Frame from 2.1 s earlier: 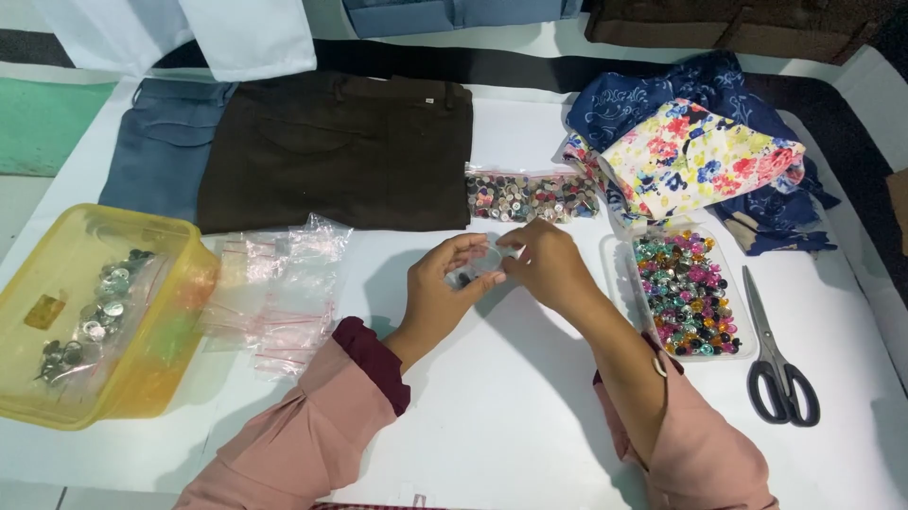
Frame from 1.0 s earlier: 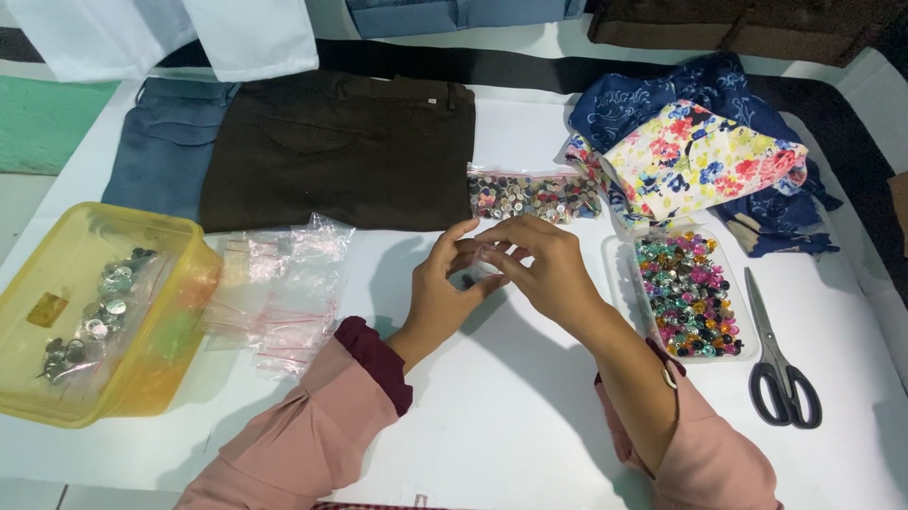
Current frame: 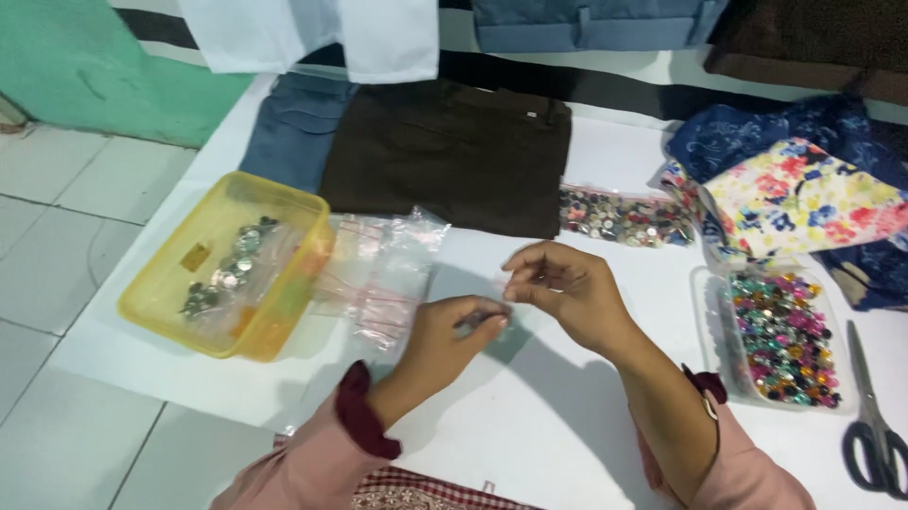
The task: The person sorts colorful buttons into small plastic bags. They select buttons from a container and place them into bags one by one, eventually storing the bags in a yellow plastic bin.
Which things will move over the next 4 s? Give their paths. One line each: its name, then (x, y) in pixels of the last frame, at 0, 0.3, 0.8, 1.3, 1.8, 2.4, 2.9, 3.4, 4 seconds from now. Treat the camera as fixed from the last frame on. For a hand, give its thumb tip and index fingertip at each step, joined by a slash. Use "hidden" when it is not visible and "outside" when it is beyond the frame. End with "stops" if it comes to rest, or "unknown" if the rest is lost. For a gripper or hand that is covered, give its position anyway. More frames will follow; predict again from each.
small zip bag of black buttons: (490, 307) (326, 295) hidden hidden hidden (291, 219) stops
left hand: (506, 320)/(506, 311) (323, 303)/(328, 289) (222, 225)/(228, 225) (228, 257)/(232, 260) (349, 201)/(362, 191) (693, 304)/(701, 298) (772, 314)/(783, 301) (777, 311)/(785, 299) (780, 312)/(789, 304)
right hand: (505, 297)/(503, 267) (352, 304)/(333, 300) (266, 231)/(264, 233) (275, 247)/(281, 257) (406, 244)/(387, 242) (809, 303)/(789, 286) (822, 329)/(807, 305) (815, 326)/(803, 307) (812, 324)/(804, 308)

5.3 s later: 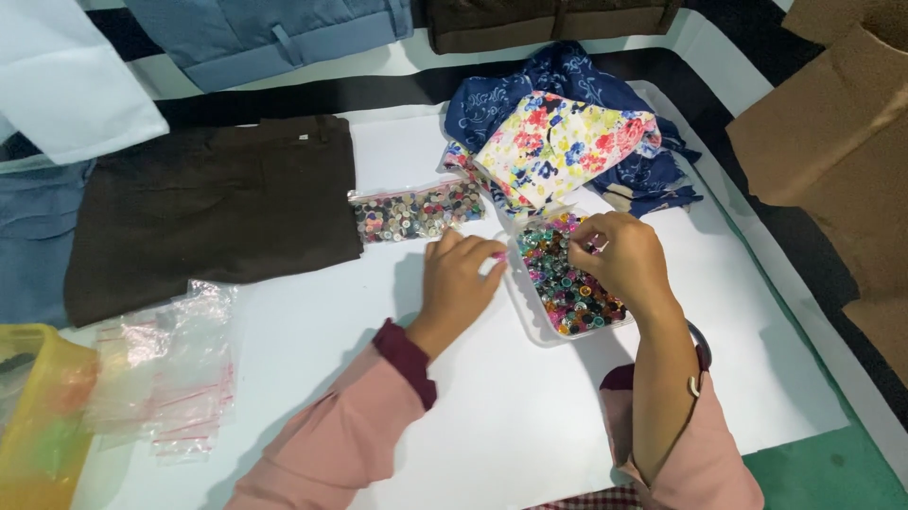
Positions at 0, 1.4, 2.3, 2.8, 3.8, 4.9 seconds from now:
pink button: (501, 256) hidden (410, 285) stops
left hand: (500, 264)/(503, 253) (468, 279)/(476, 265) (578, 256)/(582, 251) (577, 258)/(581, 252) (564, 248)/(570, 239) (456, 285)/(461, 276)
right hand: (569, 250)/(573, 239) (585, 242)/(580, 233) (599, 267)/(593, 256) (598, 263)/(592, 253) (591, 256)/(581, 243) (585, 251)/(580, 242)

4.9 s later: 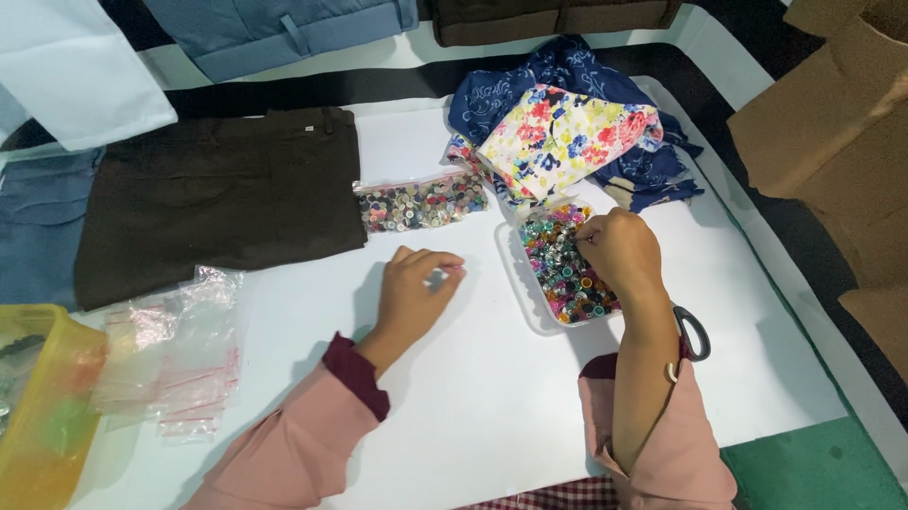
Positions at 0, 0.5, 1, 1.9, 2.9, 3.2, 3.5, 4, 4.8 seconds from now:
pink button: (463, 268) (401, 278) (410, 282) stops
left hand: (458, 276)/(463, 267) (398, 288)/(399, 283) (406, 287)/(408, 281) (502, 267)/(502, 259) (566, 273)/(569, 266) (570, 270)/(570, 269) (570, 276)/(572, 275) stops
right hand: (586, 245)/(581, 236) (578, 241)/(580, 230) (436, 292)/(432, 287) (585, 229)/(584, 225) (599, 243)/(596, 231) (597, 245)/(596, 234) stops

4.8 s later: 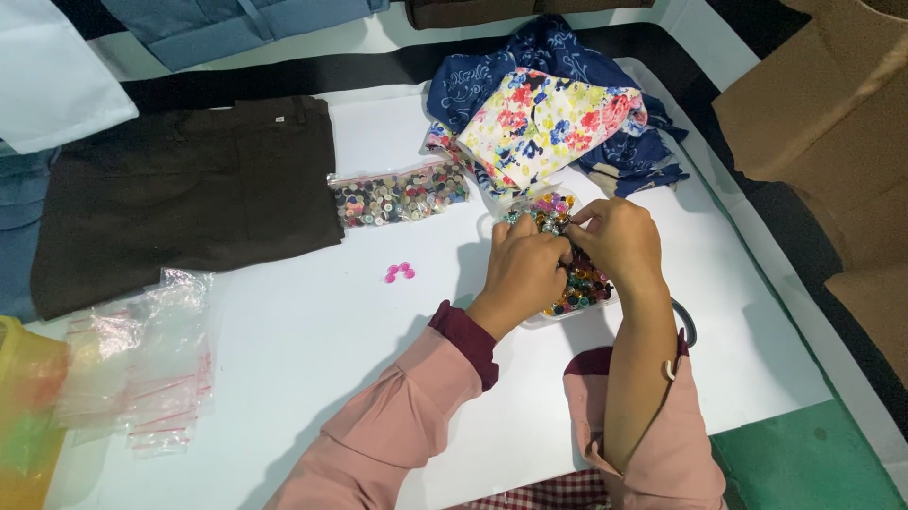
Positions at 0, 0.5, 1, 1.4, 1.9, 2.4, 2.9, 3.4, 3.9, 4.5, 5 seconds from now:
pink button: hidden hidden hidden (409, 251) (381, 283) stops
pink button: hidden hidden hidden (460, 240) (415, 279) stops
pink button: hidden hidden hidden hidden hidden hidden hidden hidden hidden (377, 267) (373, 292)
pink button: hidden hidden hidden hidden hidden hidden hidden hidden hidden (430, 260) (419, 288)
left hand: (556, 270)/(562, 264) (556, 269)/(563, 260) (540, 242)/(551, 229) (410, 258)/(414, 247) (380, 289)/(373, 282) (394, 276)/(394, 263) (509, 264)/(520, 257) (519, 262)/(526, 256) (522, 255)/(531, 242) (374, 281)/(378, 262) (370, 300)/(373, 279)
right hand: (573, 231)/(577, 223) (569, 229)/(578, 223) (559, 218)/(565, 209) (466, 246)/(459, 235) (425, 287)/(415, 278) (461, 262)/(450, 250) (595, 242)/(587, 232) (589, 244)/(578, 233) (581, 238)/(575, 229) (438, 263)/(427, 255) (430, 286)/(424, 282)

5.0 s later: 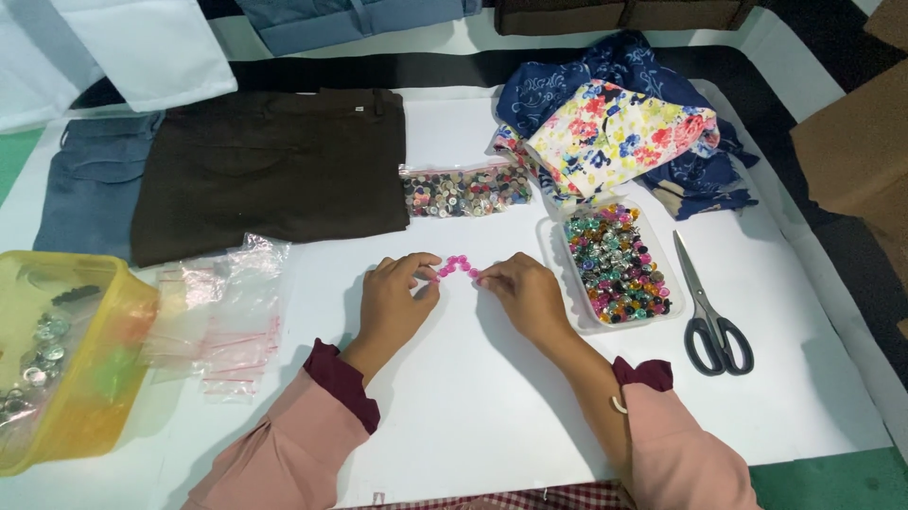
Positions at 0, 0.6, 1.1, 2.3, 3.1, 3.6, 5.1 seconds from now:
small clear zip bag: hidden hidden (233, 364) (335, 298) (398, 275) (391, 274) (387, 274)
left hand: (432, 287)/(437, 266) (309, 306)/(302, 278) (216, 370)/(203, 324) (338, 294)/(322, 306) (421, 283)/(400, 246) stops
right hand: (490, 280)/(484, 276) (464, 285)/(459, 287) (274, 356)/(261, 344) (349, 292)/(347, 283) (419, 262)/(407, 254) (475, 282)/(476, 269) (460, 265)/(464, 253)

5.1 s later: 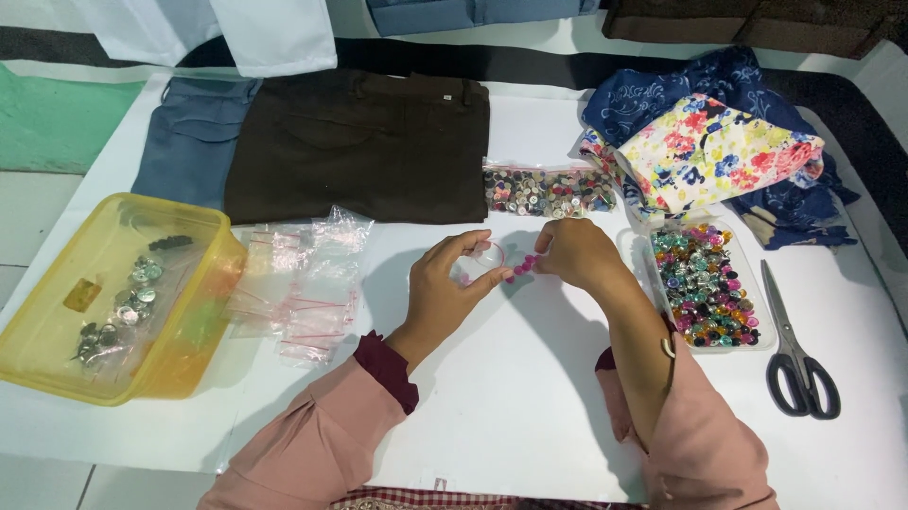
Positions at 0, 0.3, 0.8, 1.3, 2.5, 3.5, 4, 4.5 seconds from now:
small clear zip bag: (477, 264) (476, 264) (476, 265) (473, 265) (469, 267) (470, 261) (477, 261) (442, 263)
left hand: (508, 271)/(488, 235) (508, 272)/(487, 234) (511, 273)/(488, 232) (507, 272)/(486, 233) (503, 269)/(477, 221) (496, 260)/(477, 218) (500, 263)/(480, 214) (458, 279)/(456, 256)
right hand: (537, 265)/(541, 254) (546, 259)/(548, 252) (498, 253)/(496, 235) (535, 266)/(517, 255) (480, 249)/(483, 232) (516, 265)/(516, 253) (509, 230)/(494, 217) (462, 240)/(462, 231)

